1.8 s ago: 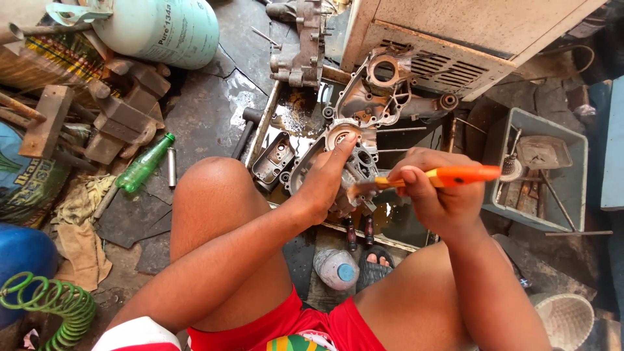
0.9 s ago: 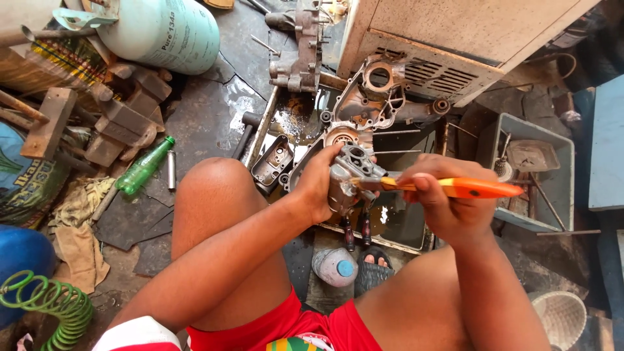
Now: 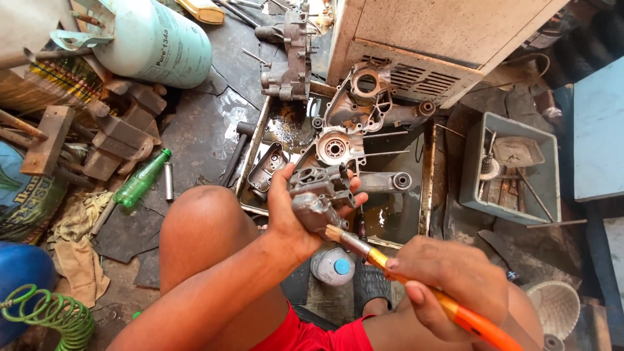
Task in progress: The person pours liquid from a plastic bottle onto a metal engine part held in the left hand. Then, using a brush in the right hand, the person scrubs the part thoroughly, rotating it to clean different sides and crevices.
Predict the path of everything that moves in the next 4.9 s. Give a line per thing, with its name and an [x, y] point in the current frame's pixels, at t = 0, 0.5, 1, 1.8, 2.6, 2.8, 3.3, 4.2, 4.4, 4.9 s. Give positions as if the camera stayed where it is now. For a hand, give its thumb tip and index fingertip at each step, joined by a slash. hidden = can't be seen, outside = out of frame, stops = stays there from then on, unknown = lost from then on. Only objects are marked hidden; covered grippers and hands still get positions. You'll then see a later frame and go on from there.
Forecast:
small grey metal engine part: [320, 197] [329, 194] [332, 175] [332, 164] [337, 156] [337, 154] [348, 156] [340, 143] [346, 136] [318, 139]
orange-handled brush: [421, 288] [414, 290] [381, 261] [369, 244] [381, 211] [389, 207] [413, 192] [370, 136] [379, 139] [366, 140]
left hand: [295, 164]/[346, 173] [310, 166]/[342, 175] [309, 153]/[343, 153] [302, 145]/[340, 144] [304, 135]/[345, 143] [304, 133]/[345, 141] [309, 136]/[353, 135] [309, 125]/[326, 132] [315, 131]/[325, 125] [294, 124]/[328, 127]
right hand: [409, 290]/[390, 271] [405, 290]/[387, 272] [368, 253]/[362, 244] [355, 232]/[352, 227] [373, 207]/[368, 197] [382, 201]/[372, 195] [409, 187]/[398, 177] [340, 173]/[351, 124] [352, 138]/[353, 126] [325, 163]/[335, 120]

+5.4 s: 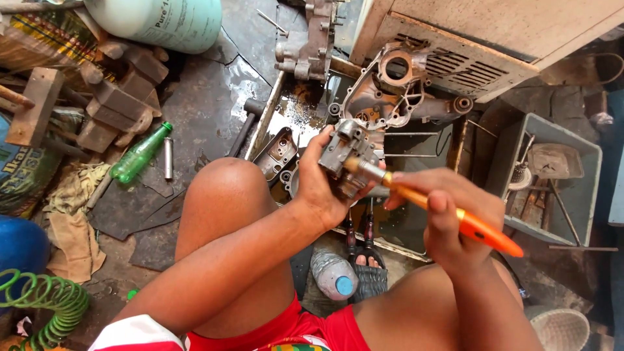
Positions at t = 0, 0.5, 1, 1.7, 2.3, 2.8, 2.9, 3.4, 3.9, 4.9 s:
small grey metal engine part: [348, 156] [348, 154] [346, 156] [346, 159] [346, 160] [353, 158] [355, 156] [353, 158] [350, 162] [366, 169]
orange-handled brush: [432, 205] [418, 212] [447, 182] [437, 201] [437, 194] [431, 220] [425, 232] [429, 234] [416, 234] [473, 223]
left hand: [328, 127]/[364, 140] [328, 125]/[366, 143] [325, 127]/[361, 138] [325, 127]/[355, 142] [326, 130]/[363, 141] [340, 129]/[346, 141] [335, 130]/[346, 137] [327, 130]/[339, 140] [335, 129]/[346, 142] [369, 180]/[369, 151]
right hand: [434, 194]/[395, 181] [418, 201]/[383, 191] [458, 159]/[417, 158] [440, 175]/[400, 177] [446, 171]/[410, 169] [437, 211]/[407, 190] [424, 220]/[392, 207] [426, 221]/[394, 210] [409, 225]/[386, 209] [485, 205]/[437, 190]

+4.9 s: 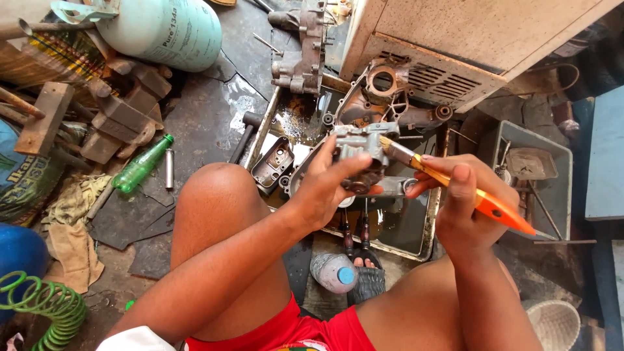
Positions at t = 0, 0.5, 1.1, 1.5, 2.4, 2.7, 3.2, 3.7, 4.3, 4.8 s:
small grey metal engine part: [363, 153] [364, 151] [372, 158] [372, 154] [364, 163] [367, 175] [369, 180] stops
orange-handled brush: [456, 185] [462, 199] [472, 224] [455, 214] [452, 223] [463, 233] [454, 248] [448, 252] [452, 248] [453, 242]
left hand: [367, 159]/[364, 140] [368, 166]/[363, 127] [382, 176]/[356, 126] [376, 174]/[360, 123] [370, 187]/[349, 133] [377, 193]/[353, 144] [380, 197]/[356, 149] [372, 203]/[357, 148] [371, 203]/[358, 153] [377, 199]/[355, 150]
right hand: [463, 165]/[424, 164] [470, 181]/[430, 178] [484, 210]/[438, 195] [461, 201]/[426, 187] [454, 206]/[419, 195] [475, 216]/[425, 203] [456, 240]/[413, 219] [451, 243]/[413, 223] [450, 238]/[409, 222] [450, 227]/[410, 217]

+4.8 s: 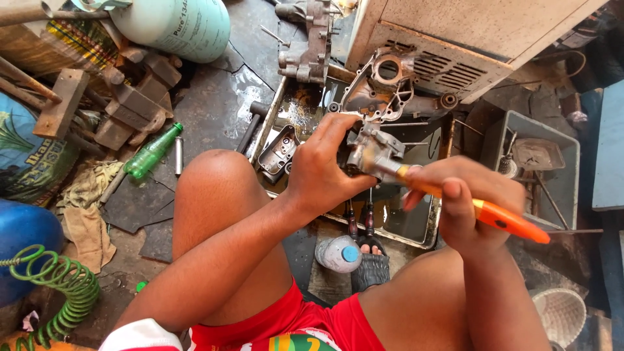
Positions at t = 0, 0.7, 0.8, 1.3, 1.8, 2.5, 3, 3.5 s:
small grey metal engine part: [373, 150] [368, 146] [369, 145] [373, 116] [355, 109] [323, 96] stops
orange-handled brush: [452, 198] [446, 166] [445, 158] [476, 132] [438, 125] [385, 158] [377, 153] [381, 150]
left hand: [380, 169]/[359, 121] [378, 168]/[370, 115] [380, 158]/[370, 114] [374, 131]/[365, 107] [342, 96]/[368, 105] [305, 89]/[345, 87] [298, 92]/[341, 85] [298, 95]/[347, 86]
right hand: [449, 179]/[411, 180] [442, 146]/[412, 150] [442, 134]/[416, 141] [492, 109]/[451, 118] [440, 108]/[411, 113] [372, 157]/[362, 145] [363, 148]/[353, 136] [366, 140]/[359, 131]

